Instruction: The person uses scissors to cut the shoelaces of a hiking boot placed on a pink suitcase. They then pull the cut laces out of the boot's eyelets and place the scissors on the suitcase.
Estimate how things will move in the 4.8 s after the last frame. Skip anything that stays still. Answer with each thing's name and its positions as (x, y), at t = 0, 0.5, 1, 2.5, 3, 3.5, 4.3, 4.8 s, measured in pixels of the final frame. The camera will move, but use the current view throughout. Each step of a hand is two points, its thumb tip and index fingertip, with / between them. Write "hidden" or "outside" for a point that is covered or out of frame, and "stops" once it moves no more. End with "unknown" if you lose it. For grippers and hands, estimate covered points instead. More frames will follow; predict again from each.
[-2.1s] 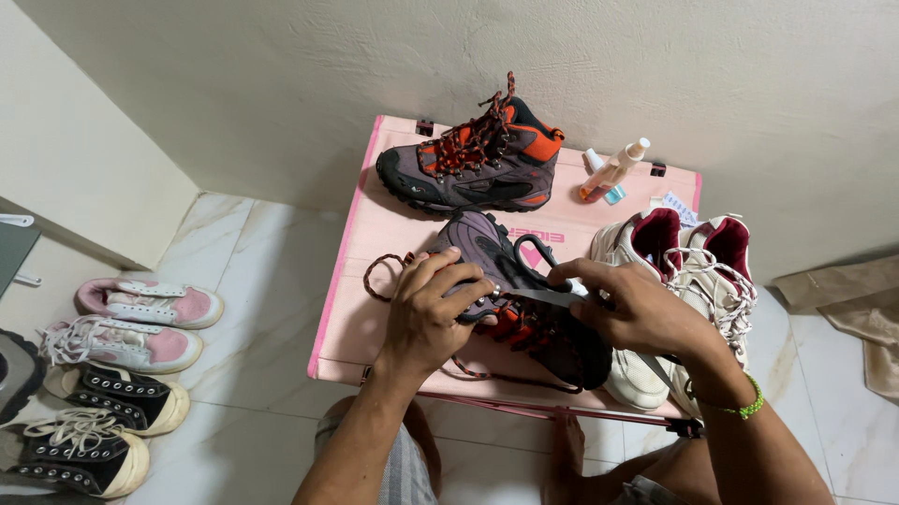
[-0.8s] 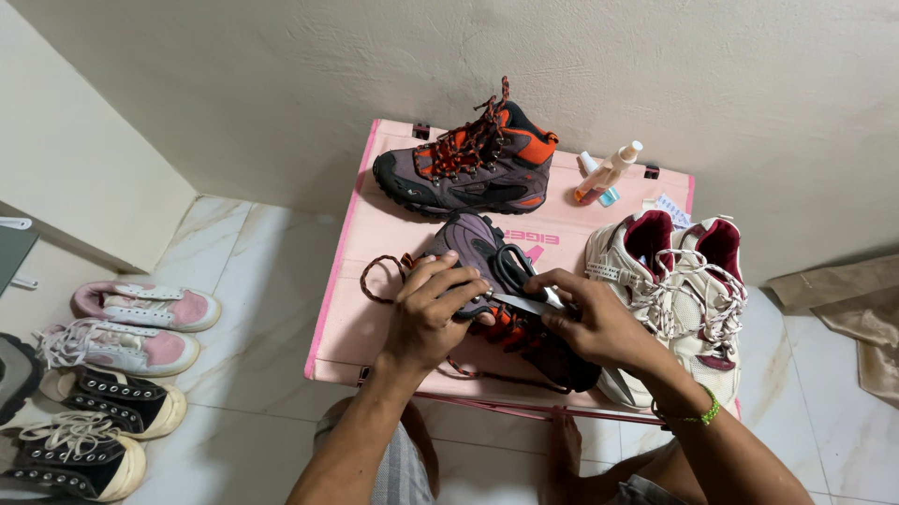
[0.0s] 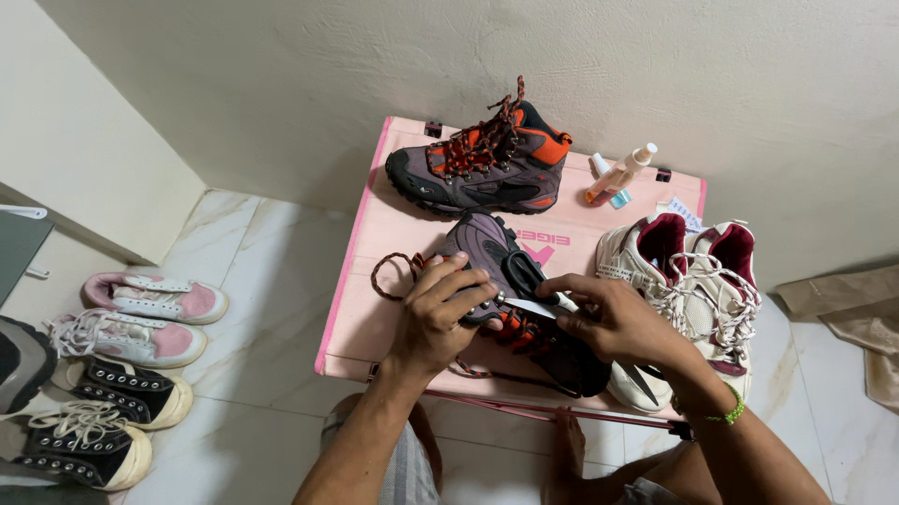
black-handled scissors: (560, 307) (560, 314) (566, 311) (568, 291) (569, 288) (575, 282) (530, 287) (537, 285)
left hand: (509, 320)/(495, 290) (494, 302)/(494, 298) (482, 309)/(477, 304) (481, 304)/(482, 298) (488, 300)/(478, 298) (500, 300)/(492, 299) (485, 307)/(483, 290) (496, 290)/(491, 295)
right hand: (557, 322)/(535, 294) (552, 326)/(529, 295) (570, 330)/(547, 301) (528, 330)/(556, 265) (529, 334)/(556, 265) (531, 324)/(565, 258) (507, 329)/(516, 251) (516, 316)/(545, 244)

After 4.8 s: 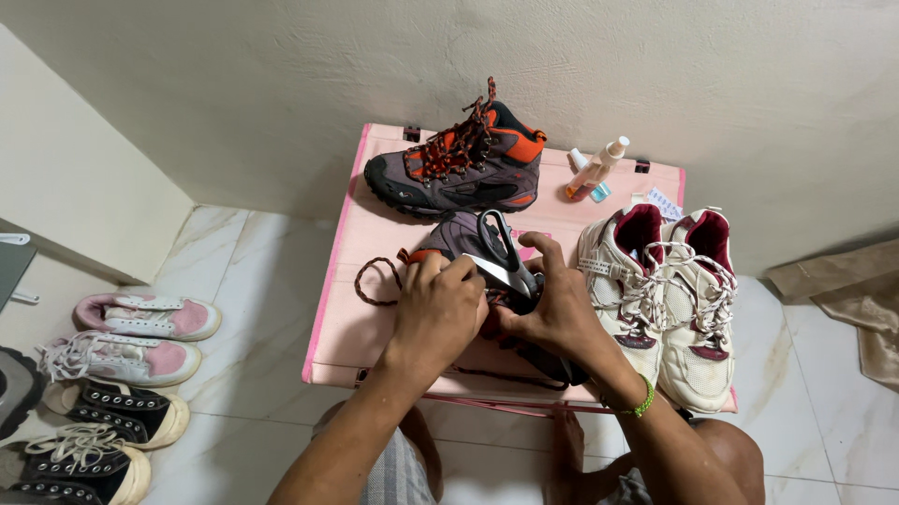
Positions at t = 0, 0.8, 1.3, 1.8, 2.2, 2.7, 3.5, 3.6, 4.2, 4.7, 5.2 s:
black-handled scissors: (518, 282) (516, 281) (518, 281) (555, 298) (556, 296) (558, 291) (536, 291) (534, 293) (536, 296) (535, 298) (525, 292)
left hand: (477, 289)/(472, 295) (474, 292)/(466, 291) (479, 324)/(475, 287) (490, 307)/(479, 276) (496, 308)/(484, 274) (476, 296)/(484, 272) (466, 284)/(481, 277) (466, 285)/(482, 275) (465, 286)/(479, 282) (481, 301)/(487, 277) (475, 300)/(470, 282)
right hand: (499, 314)/(524, 241) (500, 313)/(522, 244) (504, 292)/(495, 267) (547, 320)/(524, 299) (542, 313)/(532, 311) (552, 305)/(537, 313) (533, 312)/(520, 316) (533, 316)/(520, 317) (530, 313)/(521, 314) (522, 319)/(515, 311) (519, 318)/(507, 316)

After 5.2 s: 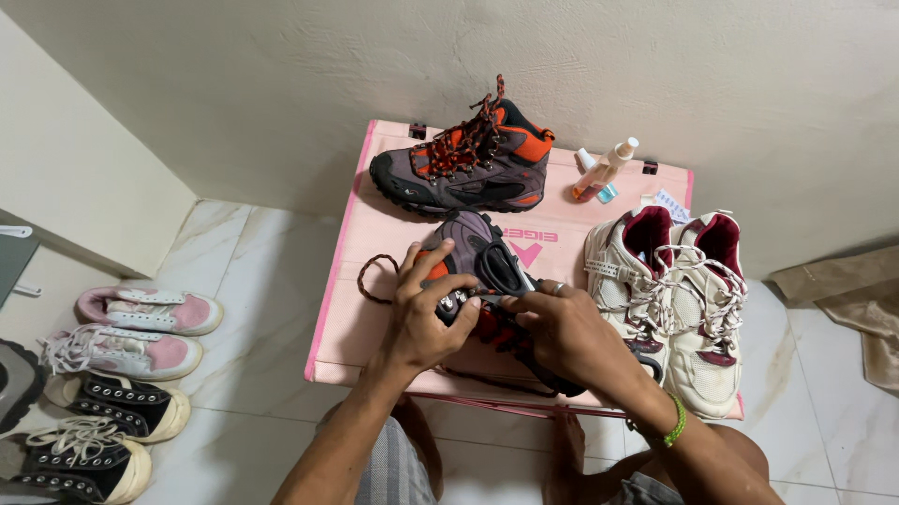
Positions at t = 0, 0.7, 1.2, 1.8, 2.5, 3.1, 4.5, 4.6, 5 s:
black-handled scissors: (530, 293) (540, 290) (544, 294) (538, 304) (553, 309) (553, 313) (606, 342) (605, 292) (552, 229)
left hand: (479, 301)/(475, 282) (484, 292)/(486, 280) (479, 300)/(479, 281) (481, 300)/(485, 285) (489, 304)/(488, 291) (459, 284)/(459, 301) (458, 296)/(452, 317) (462, 309)/(458, 311) (467, 303)/(464, 300)
right hand: (523, 319)/(511, 317) (529, 314)/(520, 312) (531, 311)/(518, 306) (515, 320)/(505, 311) (534, 331)/(530, 320) (535, 339)/(526, 320) (581, 375)/(573, 346) (576, 324)/(571, 274) (498, 240)/(501, 224)

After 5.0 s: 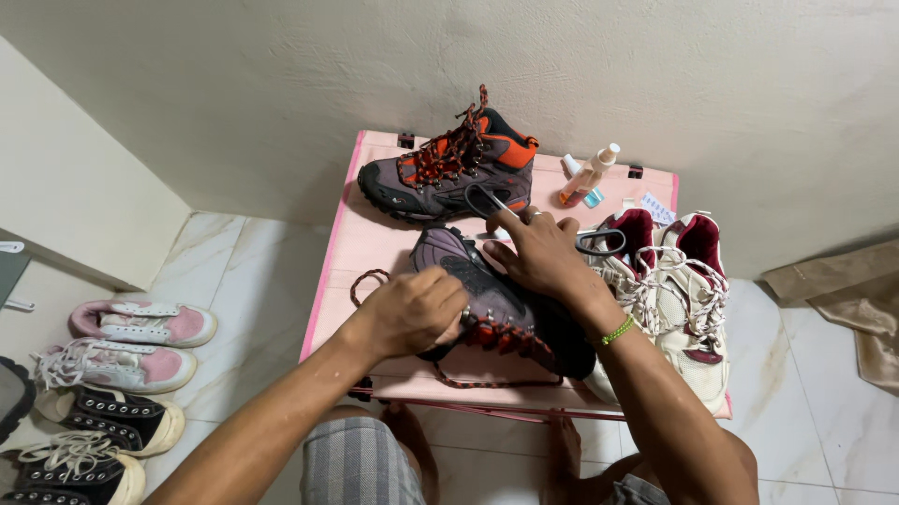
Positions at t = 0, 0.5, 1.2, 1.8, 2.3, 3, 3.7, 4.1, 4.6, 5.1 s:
purple and orange hiking boot: (496, 304) (484, 298) (485, 299) (486, 296) (484, 297) (490, 317) (472, 313) stops
left hand: (456, 309)/(452, 306) (466, 286)/(455, 291) (476, 289)/(464, 287) (445, 250)/(439, 250) (467, 217)/(460, 230) (527, 271)/(517, 223) (522, 277)/(503, 231) (504, 279)/(507, 231) (497, 276)/(510, 232) (505, 301)/(513, 239)
right hand: (486, 246)/(488, 231) (477, 330)/(481, 277) (488, 314)/(484, 282) (488, 312)/(489, 277) (488, 303)/(493, 272) (501, 296)/(522, 268) (512, 297)/(515, 269) (524, 264)/(520, 258) (598, 220)/(596, 226) (528, 268)/(528, 263)

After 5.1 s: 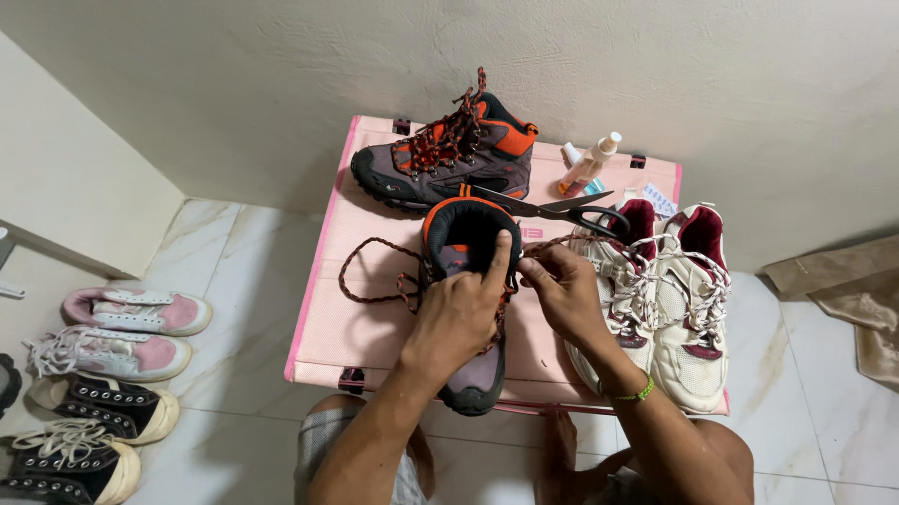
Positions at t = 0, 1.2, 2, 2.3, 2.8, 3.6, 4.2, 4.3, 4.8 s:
black-handled scissors: (546, 210) (572, 168) (546, 202) (546, 198) (522, 213) stops
left hand: (497, 294)/(507, 230) (507, 274)/(511, 254) (514, 254)/(523, 210) (496, 262)/(522, 257) (511, 324)/(524, 301) (520, 295)/(528, 249) (508, 314)/(513, 266) stops
right hand: (523, 259)/(523, 254) (561, 164)/(600, 164) (535, 210)/(559, 207) (535, 204)/(549, 205) (533, 250)/(532, 234) (537, 252)/(538, 249) (511, 254)/(512, 255) (521, 248)/(516, 250) (540, 235)/(536, 239)

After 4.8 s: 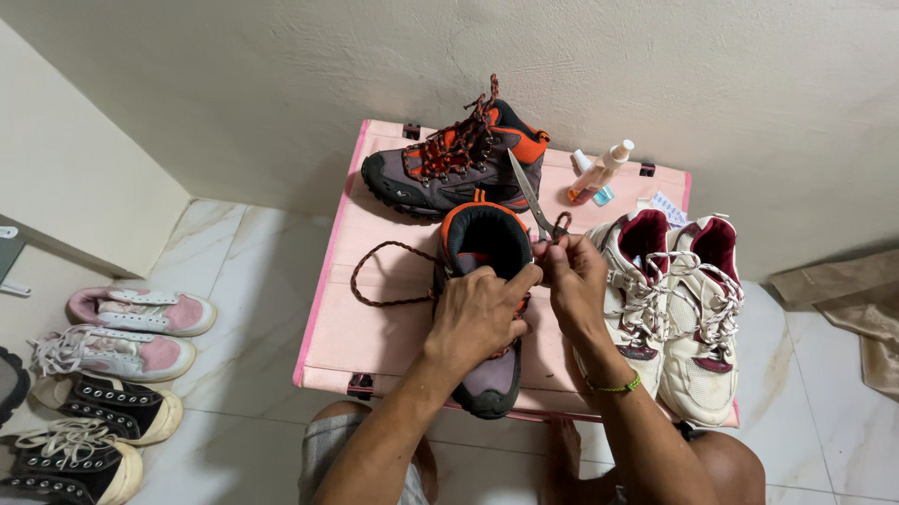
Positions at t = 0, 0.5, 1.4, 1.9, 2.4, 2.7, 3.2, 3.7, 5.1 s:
purple and orange hiking boot: (483, 310) (484, 310) (495, 310) (494, 310) (492, 311) (495, 312) (500, 309) stops
left hand: (526, 326)/(534, 276) (523, 337)/(532, 274) (476, 312)/(491, 284) (494, 285)/(491, 287) (492, 290)/(501, 266) (484, 276)/(495, 256) (435, 237)/(437, 267) (454, 235)/(450, 230) (522, 262)/(502, 254)
right hand: (552, 244)/(549, 249) (540, 259)/(539, 259) (547, 267)/(549, 258) (553, 266)/(551, 264) (544, 276)/(548, 266) (552, 267)/(547, 261) (554, 261)/(556, 246) (566, 258)/(577, 228) (550, 229)/(568, 228)

